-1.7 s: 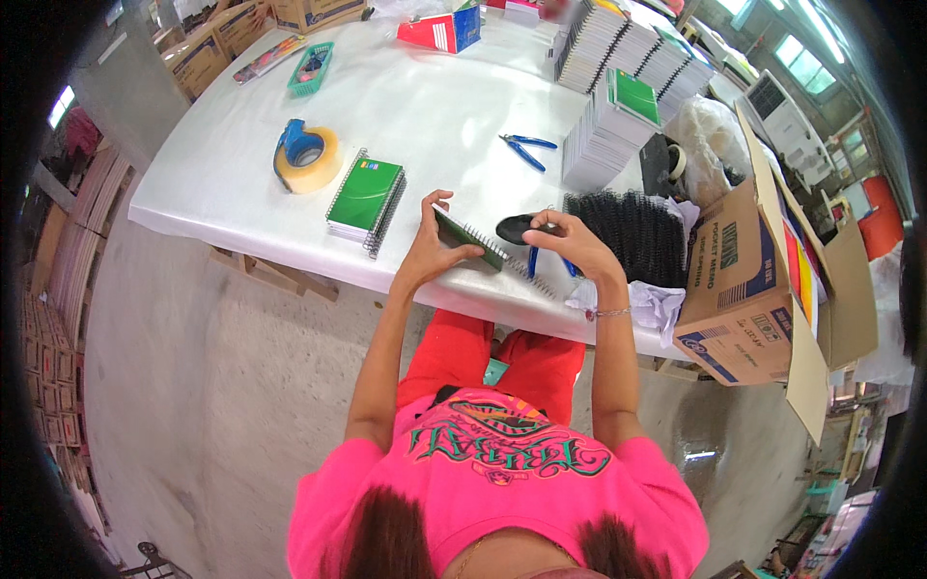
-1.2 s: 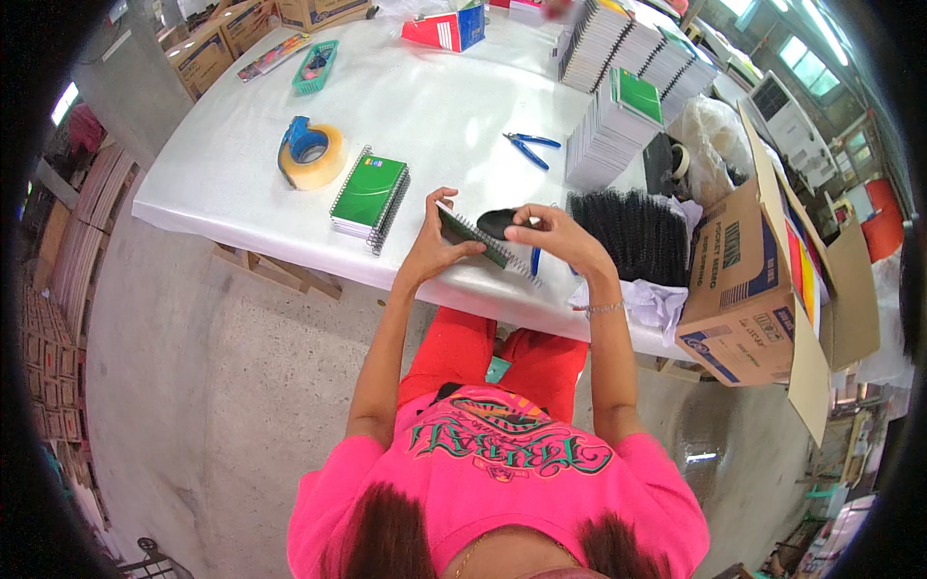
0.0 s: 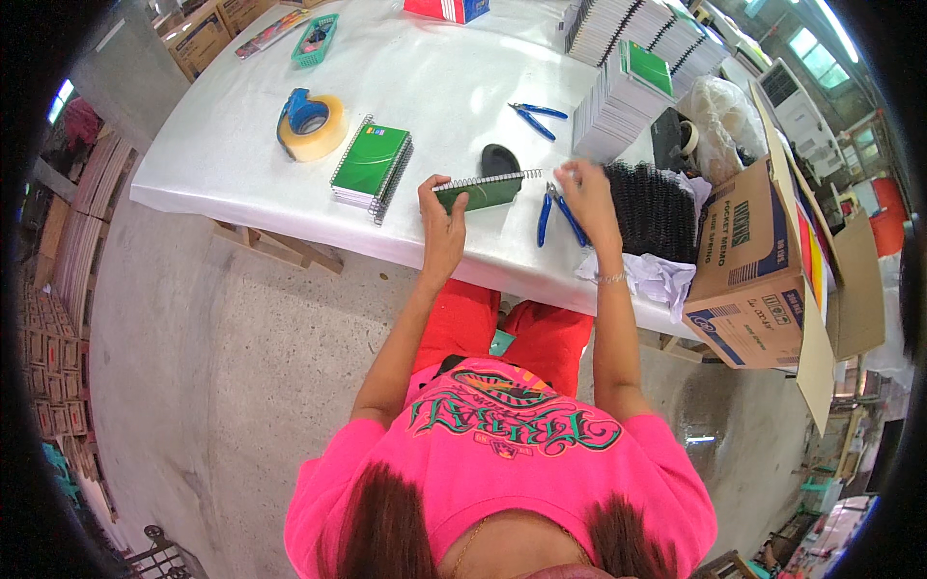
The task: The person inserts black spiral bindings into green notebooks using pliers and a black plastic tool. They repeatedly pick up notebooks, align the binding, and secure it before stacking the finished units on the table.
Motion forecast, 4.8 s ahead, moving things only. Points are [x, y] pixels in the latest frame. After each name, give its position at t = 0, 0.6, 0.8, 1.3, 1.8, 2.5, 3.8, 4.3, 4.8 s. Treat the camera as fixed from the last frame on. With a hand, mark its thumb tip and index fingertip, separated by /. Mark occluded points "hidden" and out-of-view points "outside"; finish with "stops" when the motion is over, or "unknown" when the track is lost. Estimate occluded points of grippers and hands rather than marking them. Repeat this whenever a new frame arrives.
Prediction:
green notebook: [479, 194] [486, 196] [485, 198] [488, 195] [490, 195] [493, 195] [371, 155] stops
blue-handled pliers: [558, 214] [553, 222] [548, 208] [481, 238] [464, 233] [502, 249] [554, 229] [551, 227] [566, 230]
black spiral binding coil: [487, 179] [494, 181] [492, 183] [493, 183] [493, 183] [498, 185] [347, 143] stops
left hand: [464, 194]/[443, 178] [460, 193]/[456, 185] [458, 195]/[453, 187] [456, 198]/[456, 186] [449, 206]/[456, 188] [457, 211]/[462, 195] [336, 161]/[329, 165] [335, 173]/[330, 176] [327, 170]/[326, 174]
right hand: [552, 175]/[565, 166] [539, 232]/[554, 192] [542, 228]/[561, 189] [466, 239]/[477, 205] [452, 234]/[462, 209] [480, 215]/[465, 219] [526, 215]/[528, 207] [524, 216]/[527, 209] [540, 201]/[544, 186]

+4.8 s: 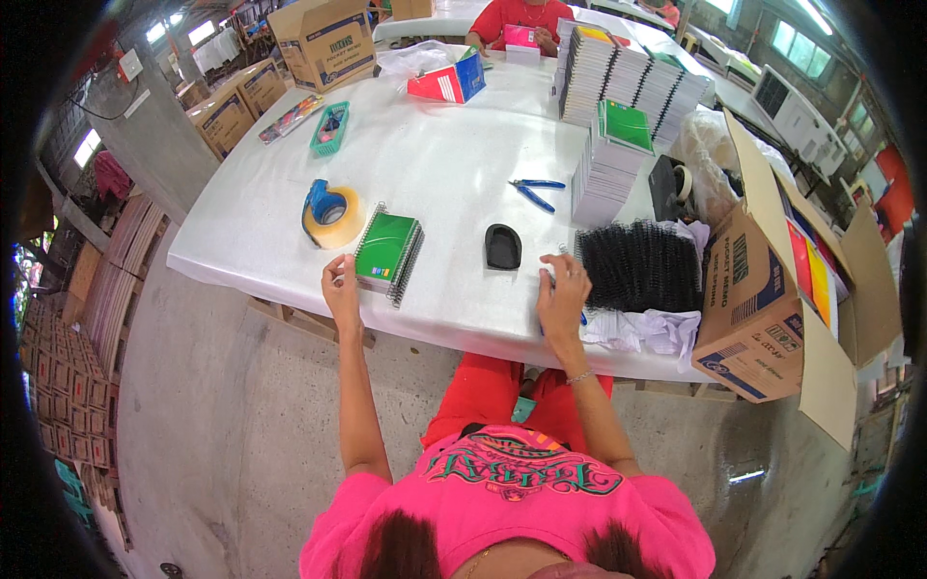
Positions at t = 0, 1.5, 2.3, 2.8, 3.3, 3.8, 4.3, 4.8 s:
green notebook: [626, 126] [523, 212] [491, 295] [493, 296] [492, 295] [490, 303] stops
black spiral binding coil: hidden hidden hidden hidden [673, 277] [558, 311] [560, 316] [558, 319]
left hand: [349, 257]/[349, 260] [494, 260]/[493, 233] [493, 298]/[501, 284] [538, 298]/[504, 287] [531, 298]/[510, 288] [534, 317]/[520, 302] stops
right hand: [544, 273]/[546, 258] [547, 229]/[547, 195] [669, 267]/[682, 256] [690, 293]/[697, 278] [680, 267]/[678, 258] [544, 312]/[543, 299] [546, 320]/[541, 307] [544, 318]/[539, 306]

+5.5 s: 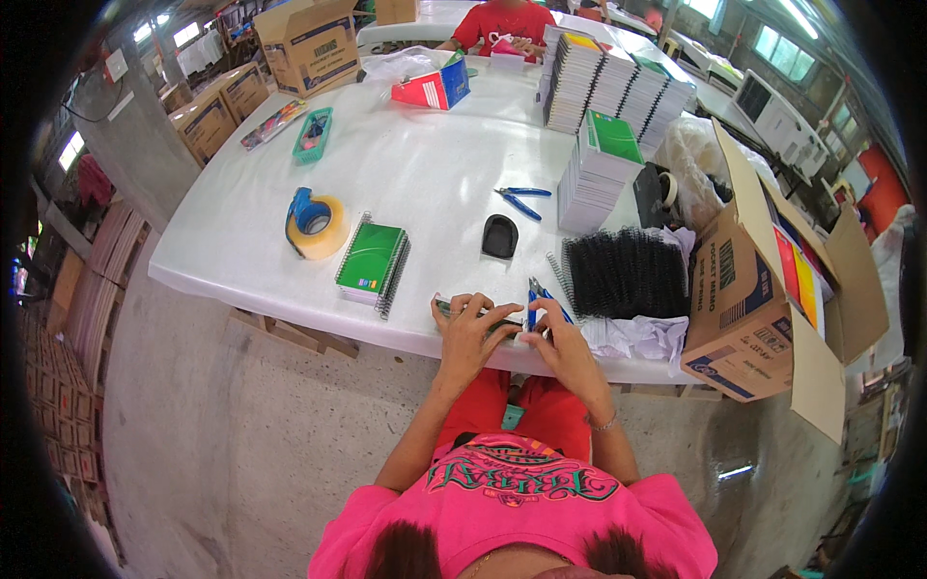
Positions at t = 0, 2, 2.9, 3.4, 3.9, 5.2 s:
green notebook: [477, 317] [465, 288] [464, 288] [462, 290] [463, 290] [480, 281]
black curved plastic tool: [500, 236] [499, 242] [515, 272] [505, 282] [508, 273] [489, 263]
black spiral binding coil: [547, 336] [518, 306] [501, 309] [493, 299] [480, 292] [485, 264]
left hand: [517, 331]/[518, 308] [477, 292]/[447, 264] [477, 300]/[443, 258] [480, 303]/[437, 242] [477, 307]/[442, 246] [461, 273]/[443, 261]
right hand: [533, 328]/[532, 321] [499, 255]/[510, 245] [516, 297]/[531, 288] [511, 292]/[515, 288] [498, 290]/[506, 284] [524, 284]/[541, 265]

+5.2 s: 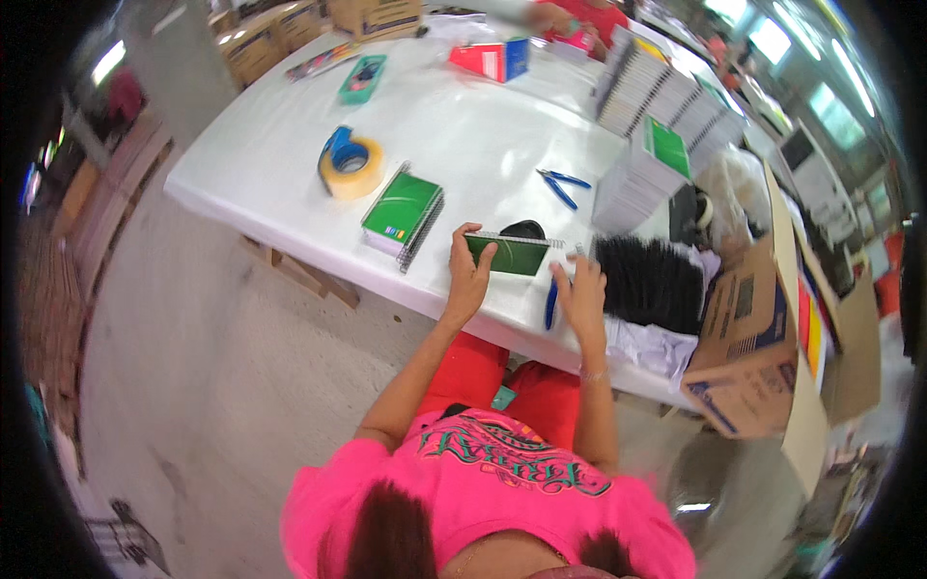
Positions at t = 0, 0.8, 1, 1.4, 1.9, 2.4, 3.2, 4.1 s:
green notebook: [507, 255] [515, 260] [518, 262] [517, 263] [486, 237] [388, 190] [408, 198] [419, 195]
blue-handled pliers: [559, 297] [496, 290] [484, 290] [481, 290] [527, 286] [556, 280] stops
black spiral binding coil: [516, 239] [521, 245] [522, 249] [523, 248] [494, 218] [410, 176] hidden hidden
left hand: [491, 242]/[474, 226] [488, 254]/[494, 240] [481, 259]/[492, 243] [475, 262]/[490, 247] [454, 237]/[458, 221] [400, 138]/[417, 135] [436, 227]/[424, 176] [436, 221]/[430, 177]
right hand: [549, 268]/[569, 253] [489, 309]/[509, 263] [478, 310]/[496, 265] [474, 308]/[490, 267] [518, 291]/[520, 276] [541, 284]/[557, 268] [540, 284]/[554, 267] [525, 281]/[538, 266]

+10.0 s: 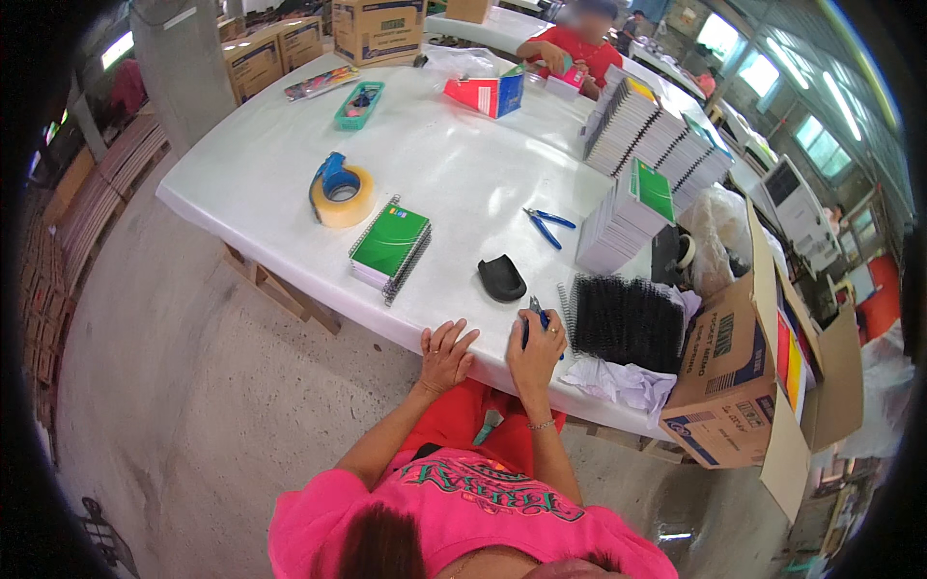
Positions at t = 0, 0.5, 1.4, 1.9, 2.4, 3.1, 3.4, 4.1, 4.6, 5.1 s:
green notebook: [653, 191] [653, 191] [653, 191] [653, 191] [653, 191] [655, 187] [648, 173] [479, 318] stops
black curved plastic tool: [501, 279] [501, 279] [501, 279] [507, 266] stops
right hand: [517, 326]/[526, 313] [517, 325]/[526, 311] [488, 362]/[483, 353] [665, 235]/[663, 225] [674, 189]/[675, 195] [653, 201]/[660, 203] [641, 208]/[655, 195] [629, 302]/[642, 288] [652, 310]/[662, 305] [653, 295]/[663, 282]

